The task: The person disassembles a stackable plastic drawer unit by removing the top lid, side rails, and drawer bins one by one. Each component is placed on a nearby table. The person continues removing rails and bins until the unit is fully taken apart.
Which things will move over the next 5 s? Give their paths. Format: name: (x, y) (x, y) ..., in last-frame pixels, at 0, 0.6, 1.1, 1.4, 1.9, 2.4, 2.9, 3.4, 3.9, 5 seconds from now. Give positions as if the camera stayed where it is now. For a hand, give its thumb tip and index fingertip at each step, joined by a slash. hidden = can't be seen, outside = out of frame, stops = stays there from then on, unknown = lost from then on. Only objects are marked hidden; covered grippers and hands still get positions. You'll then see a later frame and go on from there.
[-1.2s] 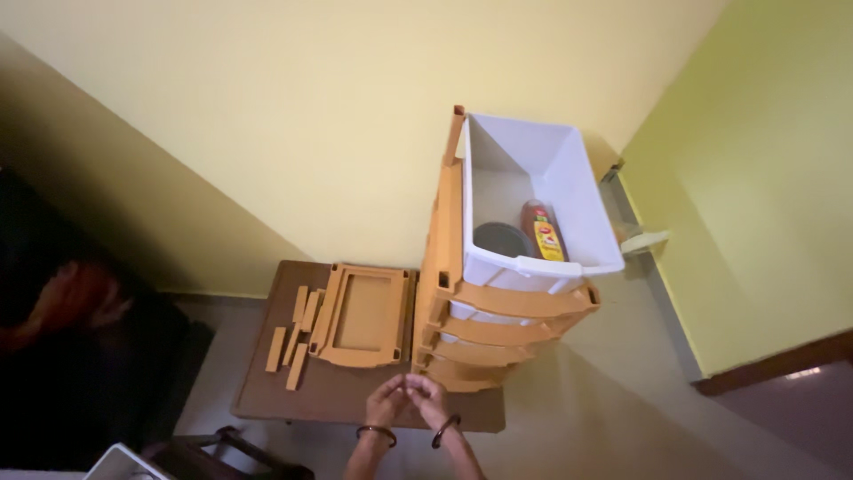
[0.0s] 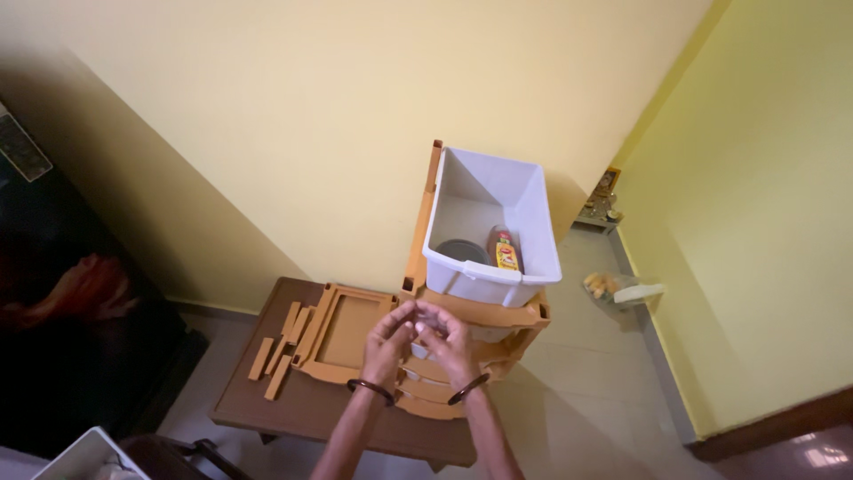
orange plastic post rail: (433, 164) (433, 164) (433, 164) (433, 164) (442, 156) (443, 165) (441, 165) (442, 163) (452, 134) (383, 261)
left hand: (411, 325)/(412, 305) (423, 268)/(426, 247) (425, 232)/(431, 217) (425, 206)/(429, 196) (441, 157)/(442, 147) (445, 154)/(447, 142) (445, 155)/(447, 141) (447, 155)/(447, 140) (463, 118)/(462, 98) (363, 255)/(355, 222)
right hand: (420, 327)/(419, 305) (434, 270)/(433, 246) (442, 243)/(441, 221) (436, 248)/(437, 233) (425, 258)/(437, 232) (424, 274)/(441, 236) (424, 275)/(441, 236) (423, 278)/(441, 237) (423, 277)/(440, 239) (419, 274)/(419, 260)

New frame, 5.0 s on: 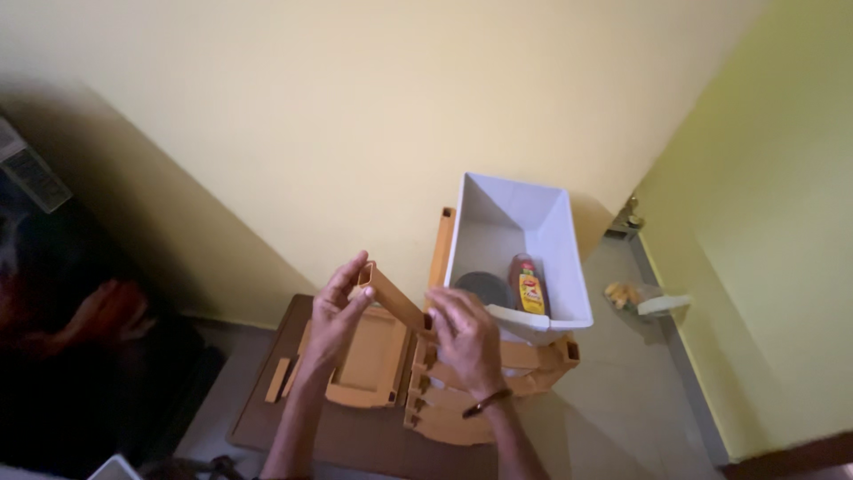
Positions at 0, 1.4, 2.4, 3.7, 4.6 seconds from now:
orange plastic post rail: (393, 297) (353, 415) (285, 444) (297, 396) (289, 377)
left hand: (372, 291)/(363, 256) (364, 453)/(362, 432) outside/(294, 467) (303, 419)/(309, 420) (331, 456)/(337, 451)
right hand: (431, 311)/(430, 295) (371, 443)/(366, 426) (297, 474)/(302, 462) (302, 421)/(306, 412) (319, 446)/(319, 433)

